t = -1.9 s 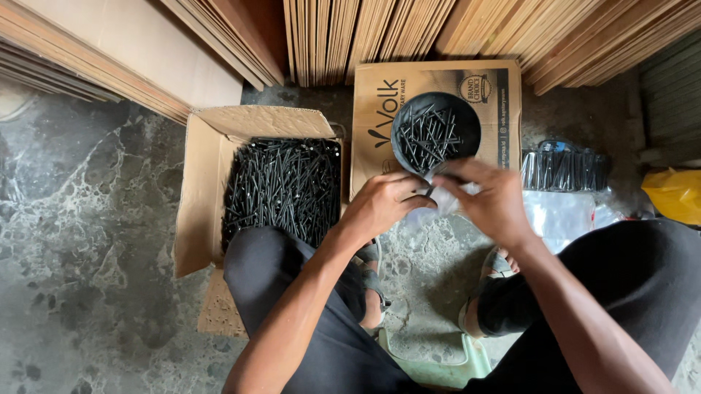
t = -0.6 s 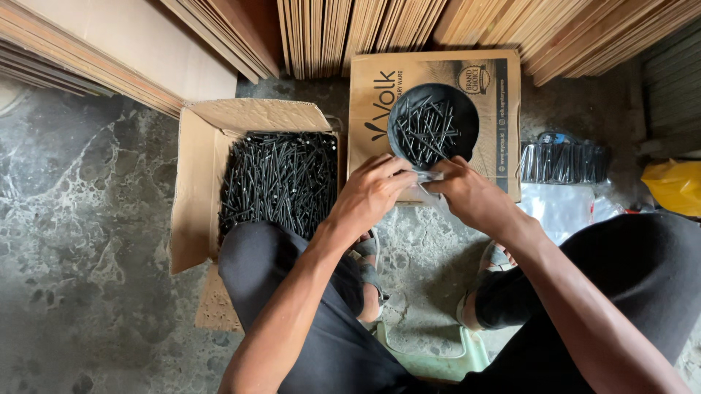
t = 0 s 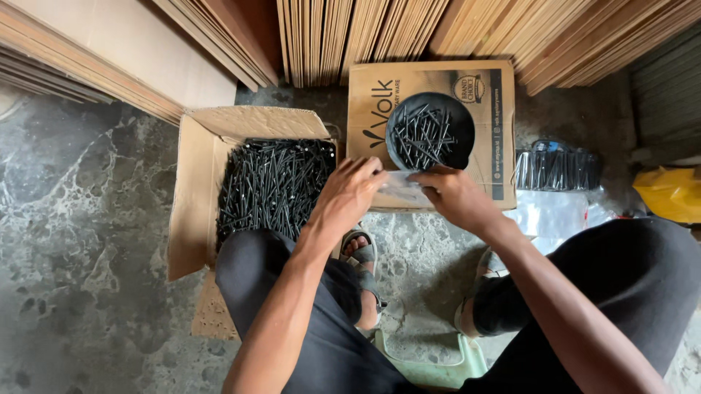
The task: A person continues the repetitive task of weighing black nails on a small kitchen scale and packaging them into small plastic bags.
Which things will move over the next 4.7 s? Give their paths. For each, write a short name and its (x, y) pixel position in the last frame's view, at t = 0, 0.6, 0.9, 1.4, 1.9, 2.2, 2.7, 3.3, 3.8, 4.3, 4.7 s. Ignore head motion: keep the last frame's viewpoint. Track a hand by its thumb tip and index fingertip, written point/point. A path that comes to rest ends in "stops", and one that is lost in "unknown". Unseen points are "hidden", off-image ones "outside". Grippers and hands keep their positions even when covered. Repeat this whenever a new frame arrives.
small clear plastic bag: (401, 188) (387, 176) (390, 171) (394, 167) (394, 169) (390, 172) (375, 183) (387, 176) stops
bunch of black nails: hidden hidden hidden hidden (449, 130) (448, 128) (387, 180) hidden hidden hidden hidden
left hand: (375, 180)/(383, 189) (361, 180)/(369, 180) (362, 178)/(368, 180) (371, 176)/(371, 180) (367, 179)/(367, 186) stops
right hand: (423, 191)/(408, 181) (407, 176)/(396, 169) (440, 151)/(433, 144) (439, 148)/(432, 148) (436, 139)/(438, 132) (431, 141)/(435, 132) (396, 184)/(393, 179) (417, 163)/(413, 160) (438, 140)/(450, 137) (437, 132)/(448, 134) (435, 133)/(449, 134)

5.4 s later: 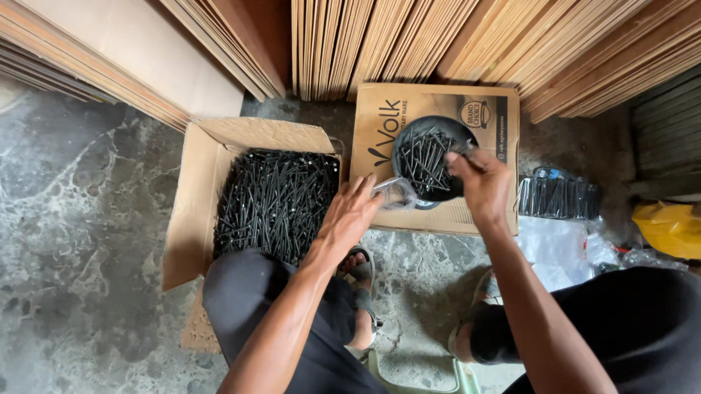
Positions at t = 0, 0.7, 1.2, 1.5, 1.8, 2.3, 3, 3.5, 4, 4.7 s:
small clear plastic bag: (395, 194) (380, 204) (381, 200) (386, 201) (386, 202) (388, 199) (391, 196) (393, 199) (394, 200) (379, 208)
bunch of black nails: (468, 158) (377, 194) hidden hidden hidden hidden hidden hidden hidden hidden
bunch of black nails: hidden hidden hidden hidden hidden hidden hidden hidden (423, 172) (380, 203)
left hand: (372, 202)/(378, 201) (367, 209)/(366, 206) (362, 204)/(362, 208) (364, 203)/(364, 207) (366, 200)/(366, 202) (371, 203)/(369, 206) (371, 204)/(364, 214) stops
right hand: (447, 157)/(452, 149) (390, 201)/(394, 203) (393, 209)/(390, 199) (385, 219)/(400, 207) (402, 204)/(406, 211) (411, 204)/(411, 210) (422, 177)/(423, 170) (419, 189)/(423, 184) (410, 173)/(414, 170) (390, 209)/(391, 205)

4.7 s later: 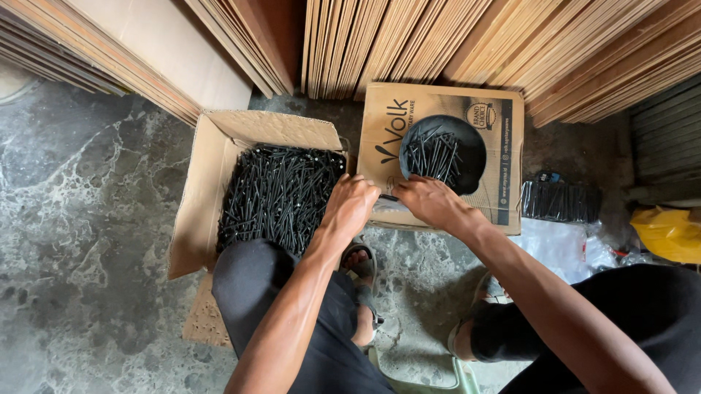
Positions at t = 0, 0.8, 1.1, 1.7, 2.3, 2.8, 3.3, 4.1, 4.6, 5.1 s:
bunch of black nails: hidden hidden hidden hidden hidden hidden (446, 168) (409, 189) (388, 196) hidden
right hand: (399, 203)/(399, 199) (414, 204)/(417, 209) (417, 198)/(414, 201) (418, 199)/(416, 201) (422, 205)/(418, 205) (432, 172)/(445, 176) (436, 169)/(447, 175) (437, 193)/(431, 194) (407, 196)/(406, 199) (408, 199)/(411, 199)

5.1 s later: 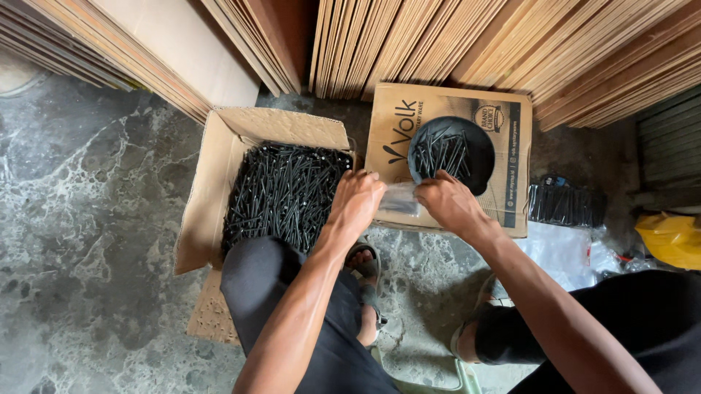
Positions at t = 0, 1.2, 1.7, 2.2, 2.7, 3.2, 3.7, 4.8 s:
small clear plastic bag: (400, 199) (409, 196) (412, 192) (407, 193) (412, 194) (403, 196) (399, 195) (397, 197)
bunch of black nails: hidden hidden hidden hidden (453, 174) (413, 183) (405, 187) (400, 191)
left hand: (373, 190)/(374, 197) (385, 198)/(380, 201) (394, 193)/(395, 185) (385, 189)/(382, 187) (387, 185)/(389, 185) (382, 189)/(385, 187) (379, 180)/(379, 168) (374, 186)/(383, 167)
right hand: (415, 198)/(418, 198) (437, 175)/(446, 174) (434, 169)/(446, 173) (432, 172)/(445, 175) (455, 172)/(448, 173) (411, 189)/(410, 181) (413, 197)/(413, 190) (411, 198)/(406, 190)

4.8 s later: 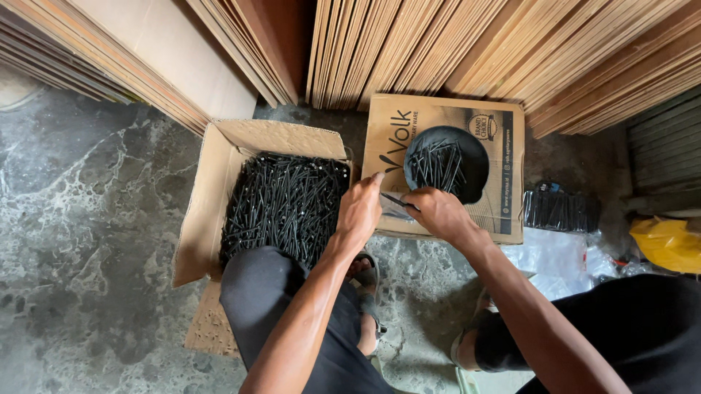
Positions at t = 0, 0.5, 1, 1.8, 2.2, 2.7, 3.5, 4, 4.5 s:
small clear plastic bag: (394, 208) (395, 211) (401, 209) (401, 212) (403, 216) (411, 208) (412, 210) (410, 208) (414, 213)
left hand: (372, 197)/(381, 178) (375, 202)/(384, 177) (382, 203)/(390, 179) (382, 212)/(379, 205) (382, 200)/(384, 185) (393, 214)/(387, 215) (388, 210)/(394, 193) (415, 189)/(413, 189) (420, 193)/(423, 193)
right hand: (408, 209)/(403, 201) (408, 211)/(405, 206) (413, 216)/(416, 219) (422, 217)/(414, 217) (422, 220)/(412, 220) (448, 186)/(457, 186) (453, 176)/(458, 187) (427, 201)/(426, 205) (427, 207)/(424, 206)

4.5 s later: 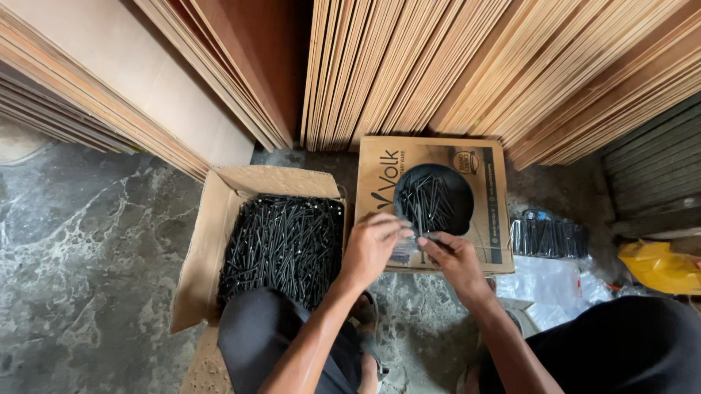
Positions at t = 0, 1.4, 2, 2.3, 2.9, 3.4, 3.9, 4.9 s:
bunch of black nails: (421, 233) (404, 239) (396, 240) (393, 242) (390, 248) (399, 247) hidden hidden
left hand: (407, 228)/(410, 228) (404, 225)/(400, 218) (375, 241)/(374, 242) (375, 245)/(376, 239) (376, 243)/(380, 233) (392, 254)/(389, 245) (374, 245)/(393, 233) (377, 245)/(372, 249)
right hand: (415, 240)/(412, 240) (402, 250)/(400, 243) (404, 246)/(399, 239) (405, 253)/(404, 251) (404, 255)/(411, 255) (409, 265)/(412, 264) (413, 253)/(416, 260) (414, 258)/(411, 264)

